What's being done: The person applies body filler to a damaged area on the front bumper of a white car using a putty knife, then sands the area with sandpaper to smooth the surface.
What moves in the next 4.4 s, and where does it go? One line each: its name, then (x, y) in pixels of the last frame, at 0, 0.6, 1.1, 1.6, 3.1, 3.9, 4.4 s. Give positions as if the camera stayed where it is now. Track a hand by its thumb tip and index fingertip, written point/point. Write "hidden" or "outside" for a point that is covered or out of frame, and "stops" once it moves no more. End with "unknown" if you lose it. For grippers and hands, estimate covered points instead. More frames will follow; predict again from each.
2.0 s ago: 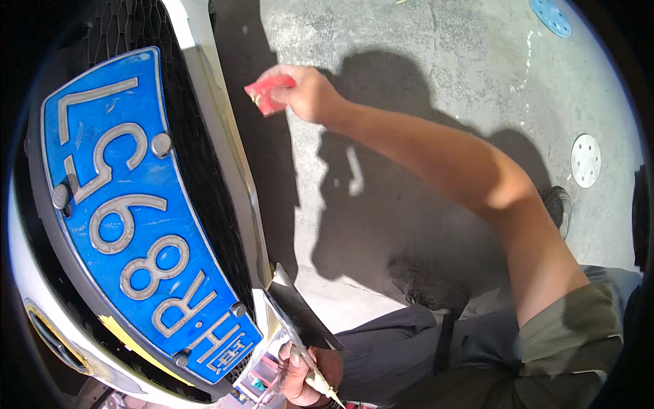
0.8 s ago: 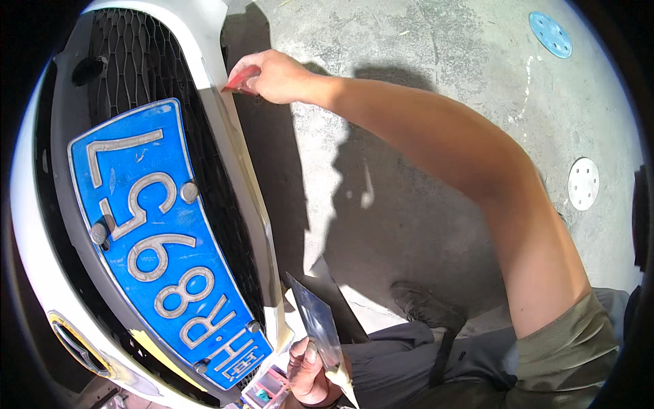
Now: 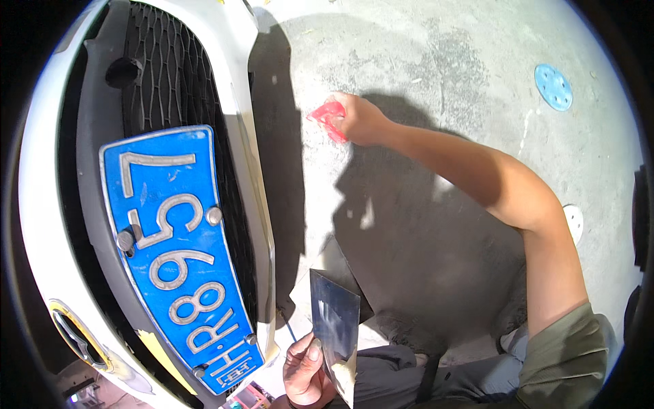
red plastic spreader: (328, 119) (455, 96) (610, 98) (528, 400) hidden (577, 111) (577, 111)
shiny steel putty knife with filler blob: (335, 327) (399, 315) (489, 279) (353, 304) hidden (599, 222) outside
beige filler-stained scraper: (339, 264) (315, 268) (296, 216) (188, 220) hidden (559, 103) hidden
left hand: (308, 345)/(321, 348) (354, 357)/(362, 315) (381, 368)/(396, 288) (302, 352)/(345, 310) unknown
right hand: (333, 117)/(325, 113) (447, 92)/(426, 79) unknown

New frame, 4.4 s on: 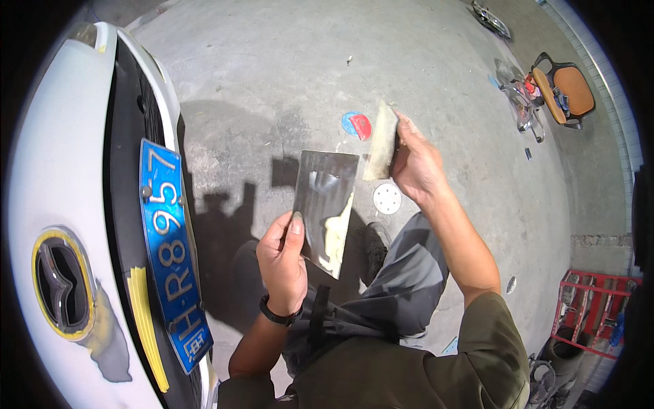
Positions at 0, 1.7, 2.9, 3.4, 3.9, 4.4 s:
shiny steel putty knife with filler blob: (324, 210) (157, 352) hidden hidden hidden hidden
beige filler-stained scraper: (382, 143) (283, 332) (104, 342) (99, 346) (121, 376) (104, 343)
left hand: (295, 224)/(305, 208) (176, 396)/(143, 356) unknown
right hand: (401, 121)/(384, 115) (311, 356)/(281, 364) (121, 370)/(93, 361) (110, 366)/(86, 359) (132, 393)/(105, 375) (111, 371)/(92, 353)

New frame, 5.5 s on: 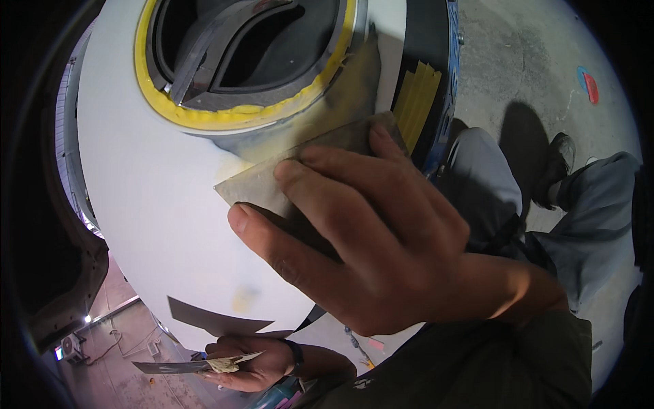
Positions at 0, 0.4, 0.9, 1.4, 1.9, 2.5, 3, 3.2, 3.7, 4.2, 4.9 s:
beige filler-stained scraper: (296, 179) (356, 223) (328, 149) (350, 178) (337, 145) (363, 171) (360, 136) (354, 122) (344, 149) (348, 146) (337, 154)
left hand: (227, 365)/(200, 368) (224, 348)/(205, 364) (229, 367)/(201, 364) (222, 369)/(195, 360) (233, 369)/(205, 361) (224, 368)/(196, 363) (227, 370)/(197, 362) (216, 370)/(192, 361) (224, 369)/(197, 362) (219, 375)/(193, 365) (214, 370)/(190, 360)
right hand: (276, 237)/(251, 214) (345, 263)/(314, 239) (303, 221)/(284, 188) (335, 242)/(312, 220) (309, 220)/(283, 191) (344, 244)/(322, 227) (339, 219)/(318, 216) (330, 199)/(332, 179) (331, 229)/(303, 219) (316, 221)/(298, 197) (307, 231)/(296, 209)

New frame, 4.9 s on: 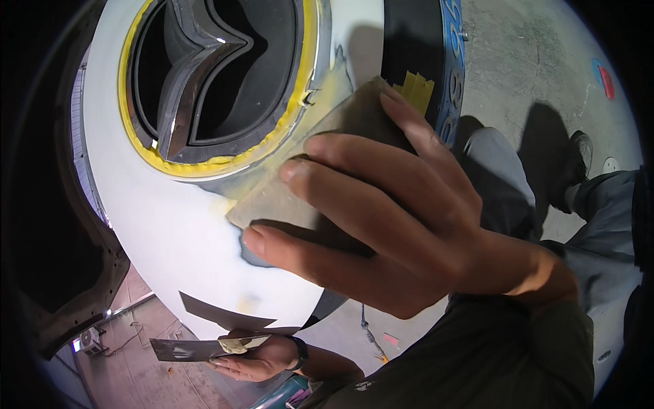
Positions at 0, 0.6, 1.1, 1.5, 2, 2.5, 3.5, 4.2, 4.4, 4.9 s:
beige filler-stained scraper: (319, 176) (331, 173) (355, 194) (328, 175) (330, 170) (357, 195) (400, 95) (398, 86) (393, 87) (410, 86)
left hand: (225, 361)/(204, 351) (231, 368)/(206, 359) (226, 364)/(204, 355) (237, 360)/(212, 355) (224, 363)/(203, 354) (225, 355)/(203, 351) (231, 340)/(208, 348) (233, 331)/(216, 356) (236, 339)/(215, 355) (235, 331)/(224, 356)
right hand: (293, 246)/(277, 230) (299, 249)/(277, 228) (330, 262)/(306, 244) (296, 250)/(283, 229) (297, 248)/(282, 226) (337, 254)/(321, 240) (403, 155)/(362, 152) (408, 151)/(378, 149) (389, 149)/(352, 155) (394, 160)/(354, 152)

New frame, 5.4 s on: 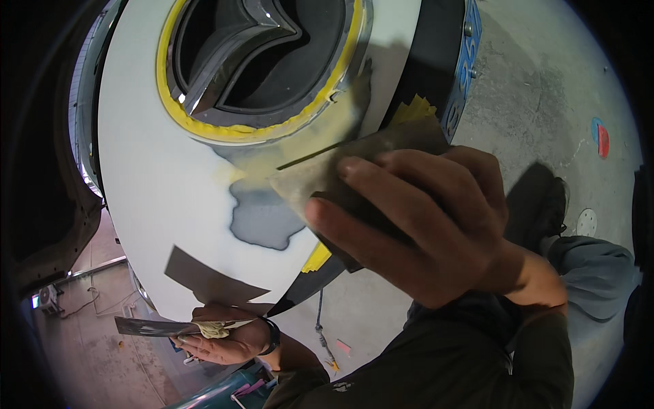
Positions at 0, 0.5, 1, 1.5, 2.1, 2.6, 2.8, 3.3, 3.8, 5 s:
shiny steel putty knife with filler blob: (176, 328) (178, 333) (181, 302) (228, 246) (163, 317) stops
beige filler-stained scraper: (353, 184) (311, 200) (479, 187) (382, 278) (295, 213) (287, 217) (300, 211) (285, 217) (331, 245) (271, 221)
left hand: (199, 321)/(179, 337) (199, 318)/(179, 344) (191, 328)/(171, 310) (241, 311)/(207, 269) (178, 337)/(163, 321) (178, 335)/(161, 321) (179, 337)/(160, 322) (174, 336)/(155, 322) (188, 338)/(165, 327) (177, 337)/(157, 324)
right hand: (352, 229)/(326, 213) (300, 240)/(280, 223) (486, 208)/(483, 174) (382, 328)/(355, 334) (292, 259)/(261, 244) (287, 265)/(258, 245) (297, 268)/(267, 248) (274, 261)/(266, 239) (317, 289)/(294, 275) (262, 259)/(251, 228)

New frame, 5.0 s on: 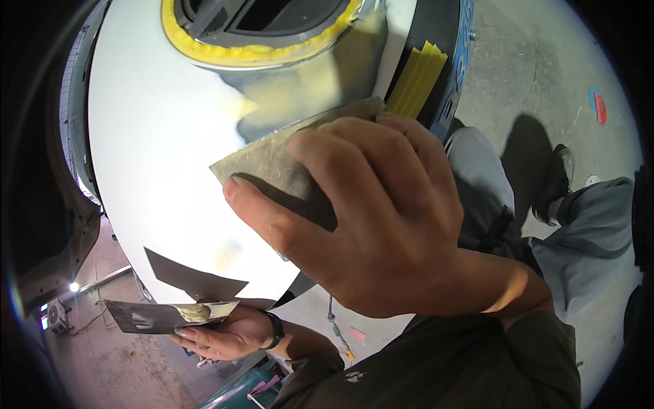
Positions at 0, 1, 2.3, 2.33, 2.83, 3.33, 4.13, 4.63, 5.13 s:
shiny steel putty knife with filler blob: (167, 317) (165, 322) (165, 314) (165, 315) (163, 322) (200, 286) (173, 317) (173, 324) (176, 325)
beige filler-stained scraper: (291, 169) (285, 177) (300, 163) (296, 162) (329, 208) (308, 343) (289, 164) (339, 214) (293, 155)
left hand: (186, 334)/(163, 322) (187, 338)/(163, 322) (184, 332)/(162, 322) (186, 332)/(162, 323) (189, 334)/(165, 322) (213, 319)/(181, 303) (198, 323)/(175, 326) (200, 335)/(176, 323) (204, 333)/(180, 334)
right hand: (281, 217)/(268, 177) (265, 231)/(264, 188) (285, 220)/(269, 179) (280, 218)/(268, 173) (303, 264)/(296, 230) (333, 373)/(301, 390) (285, 226)/(268, 184) (324, 262)/(305, 238) (278, 211)/(268, 167)

